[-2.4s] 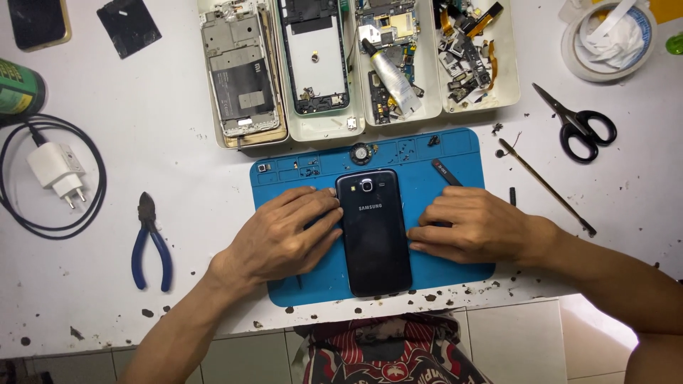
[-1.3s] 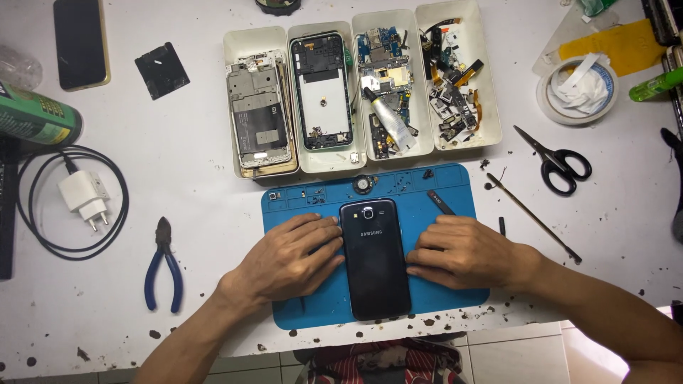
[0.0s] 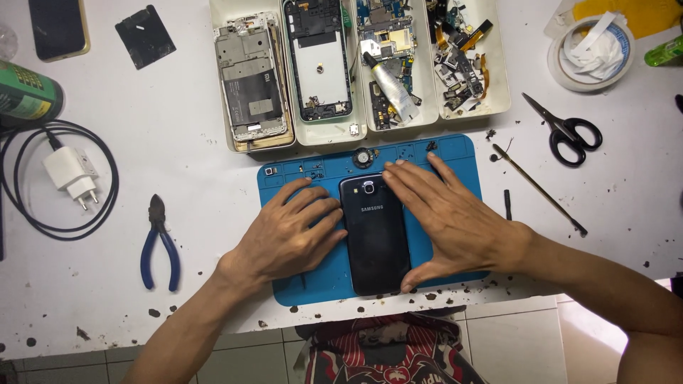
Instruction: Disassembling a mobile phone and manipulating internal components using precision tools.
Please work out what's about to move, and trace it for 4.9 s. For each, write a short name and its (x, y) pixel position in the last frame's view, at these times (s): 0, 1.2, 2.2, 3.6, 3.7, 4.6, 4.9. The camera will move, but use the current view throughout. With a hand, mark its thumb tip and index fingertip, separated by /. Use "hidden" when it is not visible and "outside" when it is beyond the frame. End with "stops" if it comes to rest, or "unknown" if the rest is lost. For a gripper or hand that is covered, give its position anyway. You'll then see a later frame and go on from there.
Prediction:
Samsung phone body: (376, 235) (376, 239) (383, 231) (363, 216) stops
dark Samsung back cover: (376, 235) (376, 239) (385, 231) (369, 215) stops
left hand: (348, 230)/(341, 214) (361, 232)/(357, 179) (379, 257)/(370, 174) (385, 272)/(344, 174) (386, 274)/(345, 175) (386, 276)/(348, 174) (386, 275)/(353, 175)
right hand: (403, 296)/(385, 176) (400, 265)/(405, 171) (404, 206)/(388, 173) (392, 295)/(379, 194) (393, 296)/(378, 195) stops

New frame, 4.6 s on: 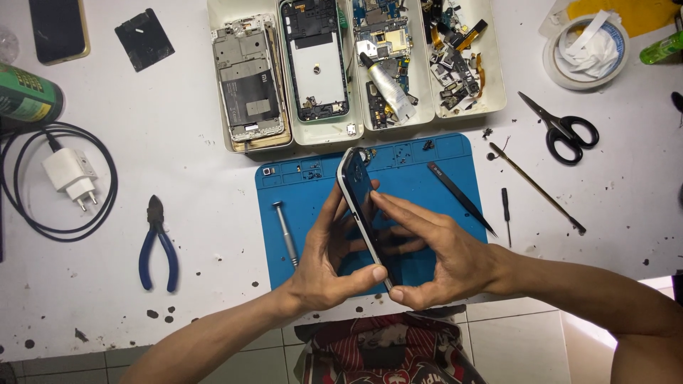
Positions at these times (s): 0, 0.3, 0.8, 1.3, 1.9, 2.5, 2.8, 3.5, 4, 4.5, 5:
Samsung phone body: (363, 217) (362, 218) (361, 218) (361, 220) (362, 219) (365, 223) (365, 223) (368, 208) (375, 219) (365, 212) (365, 234)
dark Samsung back cover: (369, 215) (369, 217) (367, 217) (368, 217) (368, 217) (370, 222) (371, 222) (368, 208) (375, 219) (365, 213) (365, 236)
left hand: (383, 274)/(345, 173) (383, 273)/(350, 173) (383, 272)/(357, 175) (377, 270)/(354, 173) (373, 267)/(346, 171) (380, 277)/(335, 171) (373, 268)/(338, 178) (364, 249)/(310, 153) (283, 187)/(347, 178) (300, 203)/(359, 174) (326, 219)/(380, 196)
right hand: (393, 294)/(371, 196) (394, 295)/(371, 196) (395, 296)/(370, 200) (400, 292)/(375, 197) (388, 304)/(374, 194) (395, 298)/(372, 200) (396, 302)/(378, 205) (394, 284)/(392, 179) (411, 260)/(399, 184) (406, 235)/(410, 157) (410, 249)/(404, 181)

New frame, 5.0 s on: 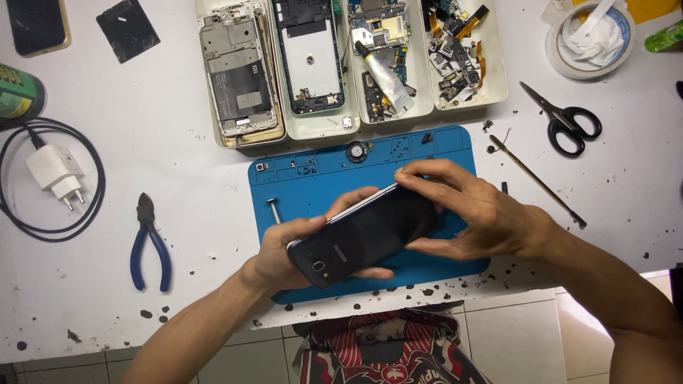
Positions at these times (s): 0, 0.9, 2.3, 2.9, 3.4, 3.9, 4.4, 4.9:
Samsung phone body: (363, 233) (366, 226) (362, 222) (365, 234) (380, 235) (385, 230) (373, 243) (369, 254)
dark Samsung back cover: (363, 235) (369, 230) (378, 251) (440, 232) (504, 171) (553, 95) (520, 92) (506, 95)
left hand: (322, 219)/(378, 193) (343, 222)/(386, 193) (348, 214)/(386, 197) (328, 251)/(388, 194) (331, 260)/(374, 199) (333, 236)/(350, 173) (332, 212)/(336, 180) (349, 210)/(339, 181)
right hand: (409, 247)/(403, 178) (402, 236)/(397, 184) (400, 238)/(402, 200) (446, 250)/(446, 153) (481, 245)/(454, 137) (488, 171)/(457, 123) (461, 161)/(441, 147) (455, 162)/(434, 155)

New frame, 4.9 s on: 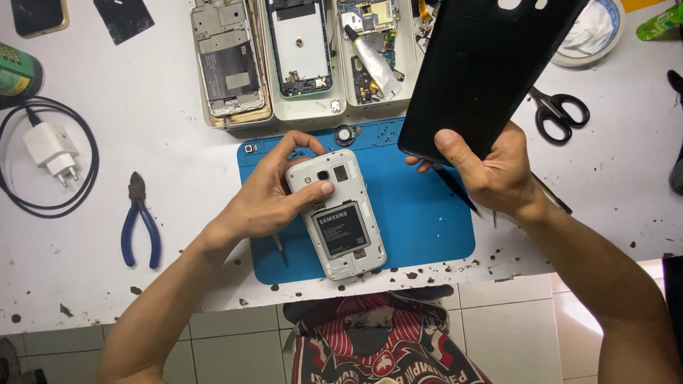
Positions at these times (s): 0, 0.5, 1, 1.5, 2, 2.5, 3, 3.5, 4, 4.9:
Samsung phone body: (336, 215) (349, 211) (342, 215) stops
dark Samsung back cover: (483, 70) (475, 75) (457, 78) (452, 79) (450, 87) (419, 103) (381, 149) (375, 170) stops
left hand: (331, 186)/(322, 159) (347, 195)/(342, 147) (346, 196)/(339, 154) (350, 208)/(335, 164) (349, 280)/(345, 219) (357, 264)/(348, 207) (357, 176)/(355, 178) (341, 169)/(344, 194) (344, 159)/(343, 118) (320, 133)/(332, 116)
right hand: (434, 138)/(416, 134) (432, 140)/(414, 140) (424, 146)/(415, 146) (423, 148)/(414, 143) (422, 155)/(420, 138) (408, 167)/(407, 159) (389, 195)/(383, 218) (401, 196)/(385, 204) (402, 205)/(391, 211) (408, 200)/(396, 206)

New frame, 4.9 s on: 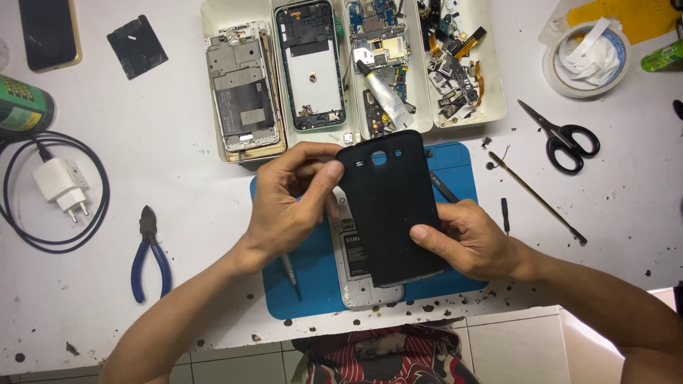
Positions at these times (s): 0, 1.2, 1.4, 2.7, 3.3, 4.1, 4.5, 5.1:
dark Samsung back cover: (392, 208) (390, 184) (391, 183) (383, 178) (381, 183) (391, 189) (389, 195) (384, 206)
left hand: (339, 173)/(350, 156) (359, 196)/(355, 156) (367, 204)/(372, 164) (367, 238)/(380, 177) (354, 189)/(375, 176) (325, 162)/(361, 160) (375, 211)/(378, 186) (337, 173)/(352, 172)
right hand: (423, 232)/(411, 238) (417, 227)/(392, 194) (420, 225)/(395, 190) (413, 225)/(419, 156) (417, 226)/(427, 149) (424, 224)/(409, 199) (423, 226)/(408, 205) (424, 232)/(406, 214)

